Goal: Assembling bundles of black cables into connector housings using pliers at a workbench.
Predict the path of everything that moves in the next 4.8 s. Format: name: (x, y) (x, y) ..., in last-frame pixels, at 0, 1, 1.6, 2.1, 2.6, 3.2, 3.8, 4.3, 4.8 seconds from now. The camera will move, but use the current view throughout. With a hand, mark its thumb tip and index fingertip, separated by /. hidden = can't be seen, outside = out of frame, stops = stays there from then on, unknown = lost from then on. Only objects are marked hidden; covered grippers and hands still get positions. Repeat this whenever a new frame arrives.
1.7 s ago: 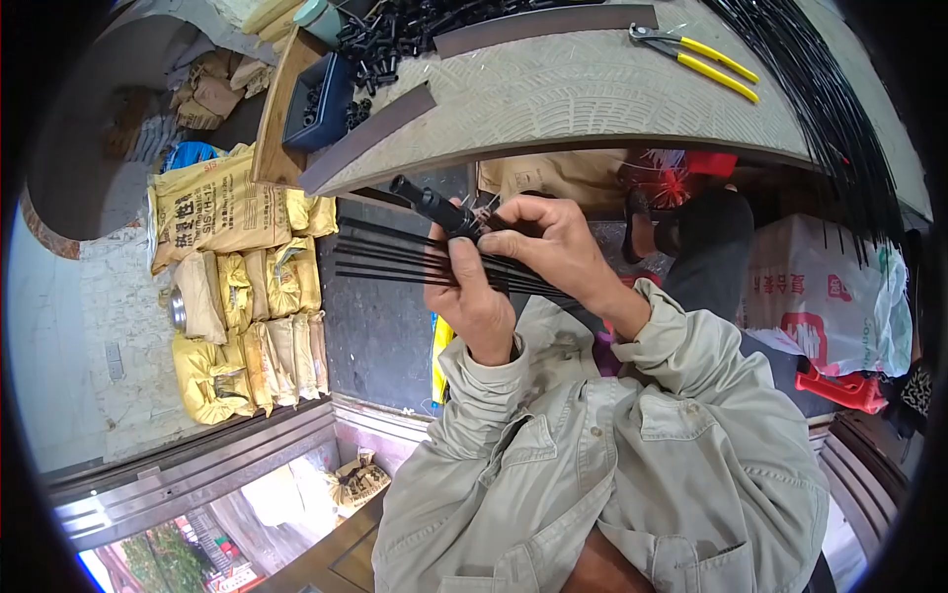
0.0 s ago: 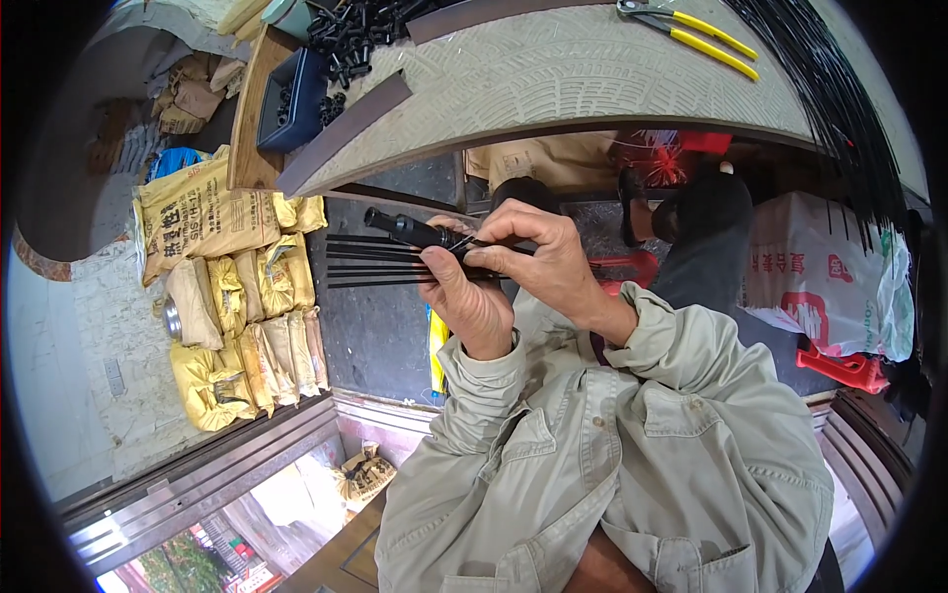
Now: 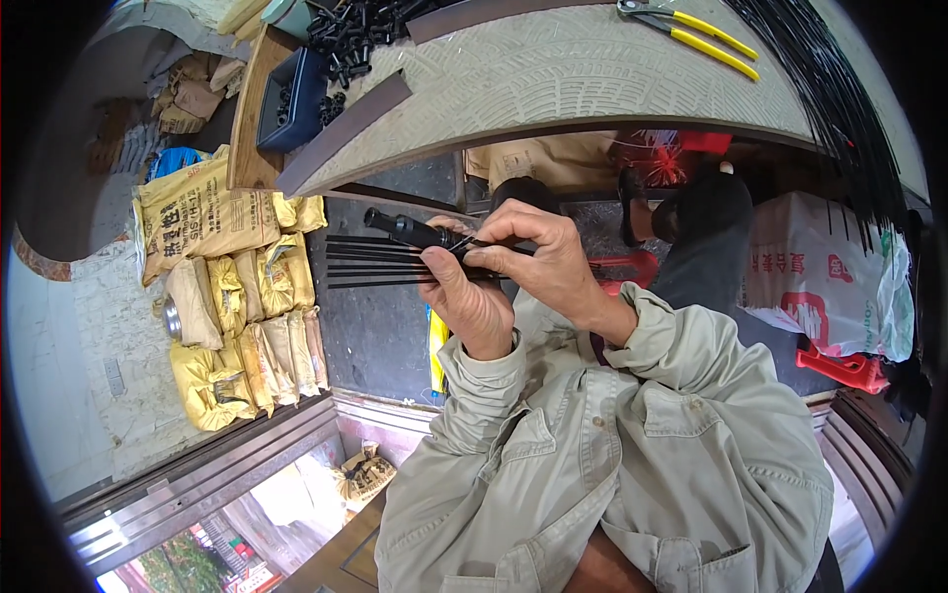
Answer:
bundle of black rods with tubular connector: (456, 252) (458, 267) (504, 240) (533, 214) (547, 248) (547, 251) (551, 247) (571, 302) (570, 294)
yellow-handled pliers: (686, 33) (686, 33) (686, 33) (678, 27) (680, 195) (666, 220) (650, 233) (663, 304) (669, 287)
left hand: (423, 255)/(440, 224) (446, 291)/(475, 245) (531, 221)/(508, 197) (581, 227)/(570, 219) (594, 253)/(573, 235) (584, 256)/(563, 239) (582, 250)/(562, 232) (611, 334)/(618, 267) (610, 338)/(622, 267)
right hand: (473, 260)/(475, 242) (487, 271)/(496, 233) (559, 231)/(541, 197) (699, 46)/(719, 43) (699, 171)/(671, 130) (681, 165)/(671, 171) (683, 220)/(675, 204) (713, 329)/(687, 274) (715, 322)/(687, 270)

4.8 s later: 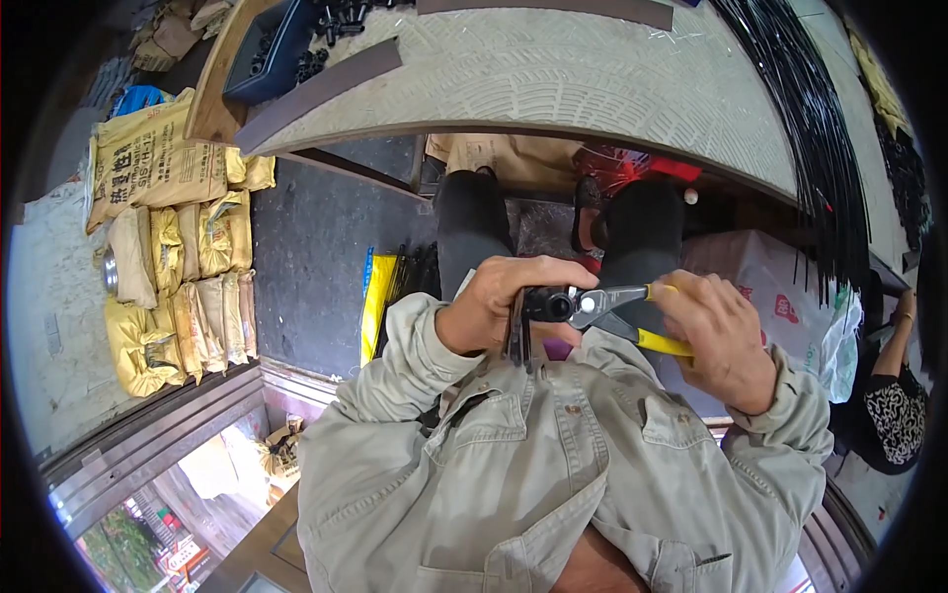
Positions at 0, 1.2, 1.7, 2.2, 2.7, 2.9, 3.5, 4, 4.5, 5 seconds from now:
bundle of black rods with tubular connector: (536, 307) (450, 288) (444, 283) (480, 317) (466, 276) (474, 265) (463, 210) (442, 224) (438, 220) (434, 210)
yellow-handled pliers: (634, 311) (572, 235) (564, 273) (594, 324) (579, 262) (571, 265) (537, 283) (561, 230) (558, 229) (538, 237)
left hand: (570, 355)/(595, 288) (509, 278)/(468, 178) (508, 282)/(473, 191) (523, 355)/(546, 274) (524, 307)/(520, 234) (490, 284)/(513, 225) (411, 199)/(518, 205) (396, 222)/(483, 205) (392, 223)/(480, 204) (394, 212)/(484, 193)
right hand: (671, 349)/(655, 299) (599, 213)/(569, 185) (602, 292)/(598, 264) (639, 364)/(606, 321) (634, 279)/(613, 247) (614, 281)/(602, 254) (575, 326)/(562, 354) (595, 280)/(592, 258) (580, 279)/(587, 259) (562, 272)/(560, 246)

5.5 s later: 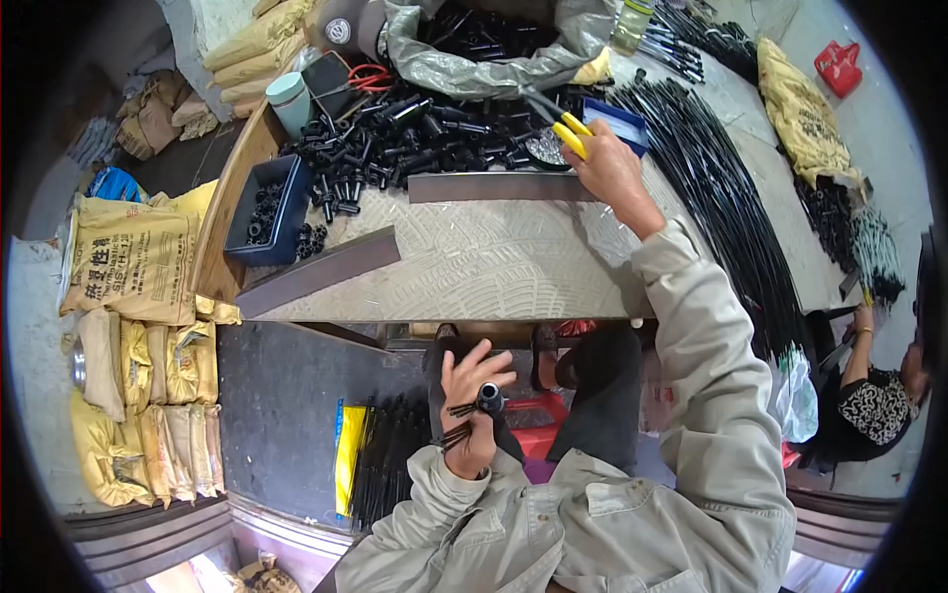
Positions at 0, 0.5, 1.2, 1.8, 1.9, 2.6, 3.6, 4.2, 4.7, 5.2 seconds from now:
bundle of black rods with tubular connector: (481, 406) (455, 393) (502, 424) (517, 431) (513, 433) (493, 431) (491, 443) (465, 429) (386, 422) (574, 385)
yellow-handled pliers: (561, 125) (535, 110) (580, 370) (596, 379) (595, 387) (573, 425) (581, 433) (569, 426) (611, 245) (611, 245)
left hand: (483, 411)/(506, 372) (448, 402)/(490, 371) (494, 438)/(524, 413) (519, 450)/(534, 411) (516, 449)/(529, 411) (484, 449)/(517, 414) (485, 464)/(520, 410) (470, 433)/(500, 390) (318, 435)/(356, 397) (552, 419)/(538, 379)
right hand: (564, 153)/(575, 150) (550, 136)/(559, 128) (538, 420)/(534, 415) (539, 425)/(543, 418) (534, 428)/(540, 422) (619, 410)/(606, 392) (623, 432)/(597, 424) (603, 427)/(591, 404) (539, 454)/(526, 428) (556, 381)/(561, 378)

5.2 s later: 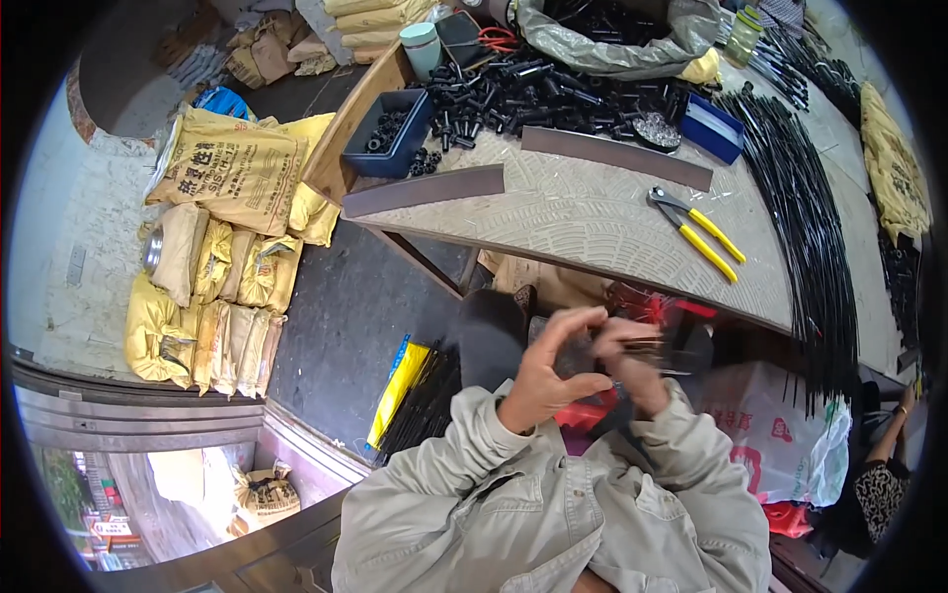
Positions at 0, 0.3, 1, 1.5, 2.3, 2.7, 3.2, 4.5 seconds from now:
bundle of black rods with tubular connector: (630, 348) (589, 342) (556, 322) (550, 328) (658, 281) (680, 278) (689, 281) (670, 295)
round black plastic notched cap: hidden hidden hidden (434, 148) (666, 246) (694, 247) (700, 252) (683, 278)
left hand: (601, 368)/(598, 327) (597, 356)/(594, 328) (571, 336)/(567, 309) (559, 341)/(560, 312) (670, 300)/(659, 268) (691, 295)/(679, 267) (697, 302)/(689, 271) (670, 309)/(661, 268)
right hand: (613, 341)/(619, 339) (562, 377)/(572, 336) (543, 216)/(539, 222) (444, 154)/(436, 147) (680, 237)/(672, 238) (709, 254)/(710, 251) (716, 261)/(715, 250) (686, 292)/(696, 279)

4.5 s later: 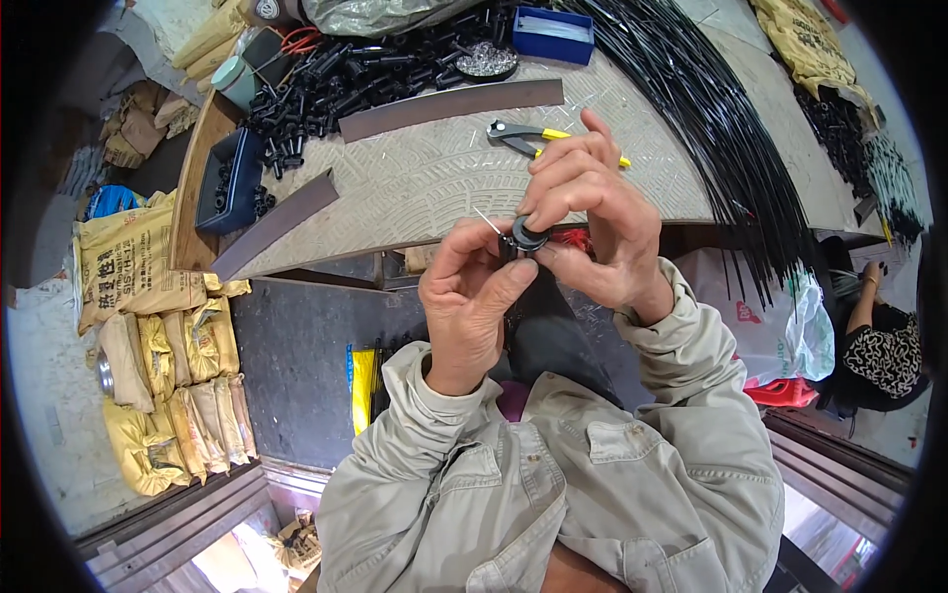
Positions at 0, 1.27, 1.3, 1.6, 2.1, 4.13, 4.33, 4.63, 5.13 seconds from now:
bundle of black rods with tubular connector: (521, 255) (430, 364) (427, 364) (416, 355) (414, 307) (449, 350) (429, 339) (414, 358) (409, 338)
round black plastic notched cap: (529, 231) (414, 352) (412, 353) (397, 348) (404, 299) (446, 345) (424, 334) (410, 353) (402, 331)
left hand: (529, 269)/(505, 225) (404, 380)/(416, 332) (402, 380)/(415, 332) (398, 365)/(400, 327) (400, 317)/(388, 281) (450, 362)/(472, 346) (422, 355)/(453, 329) (408, 376)/(436, 347) (382, 351)/(430, 327)
right hand: (542, 244)/(542, 230) (450, 373)/(454, 341) (448, 377)/(452, 346) (436, 353)/(436, 323) (427, 323)/(420, 291) unknown

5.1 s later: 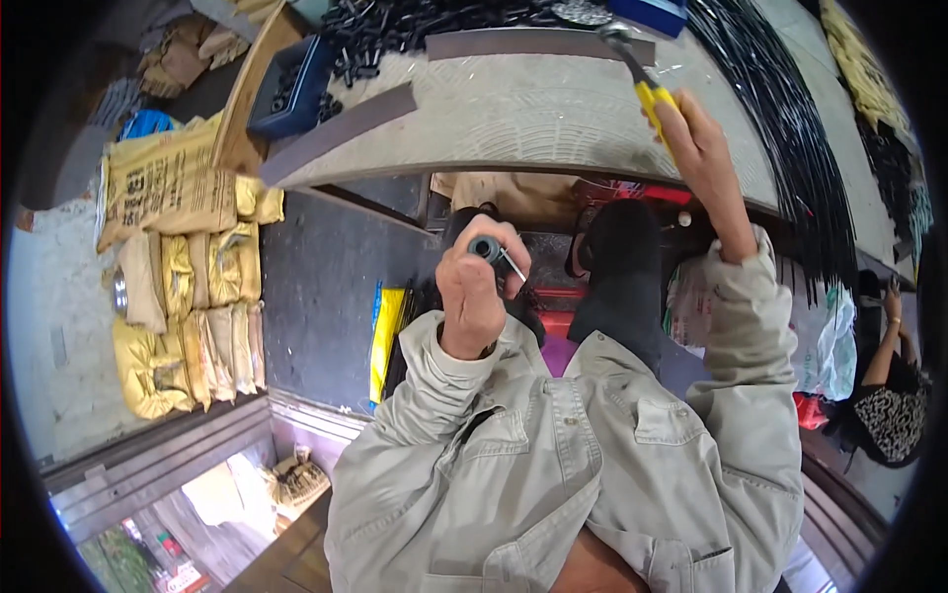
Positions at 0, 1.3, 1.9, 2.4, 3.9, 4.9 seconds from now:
bundle of black rods with tubular connector: (492, 258) (512, 319) (554, 342) (560, 334) (473, 231) (492, 289)
yellow-handled pliers: (646, 86) (600, 316) (630, 347) (637, 348) (621, 146) outside
round black plastic notched cap: (484, 249) (504, 316) (549, 339) (553, 331) (472, 223) (486, 284)
left hand: (468, 264)/(509, 254) (546, 364)/(549, 285) (565, 395)/(604, 310) (570, 382)/(612, 310) (469, 231)/(491, 211) (480, 303)/(513, 254)
right hand: (653, 116)/(653, 120) (659, 366)/(637, 309) (669, 374)/(651, 343) (682, 383)/(639, 355) (609, 158)/(594, 160) (582, 20)/(591, 12)

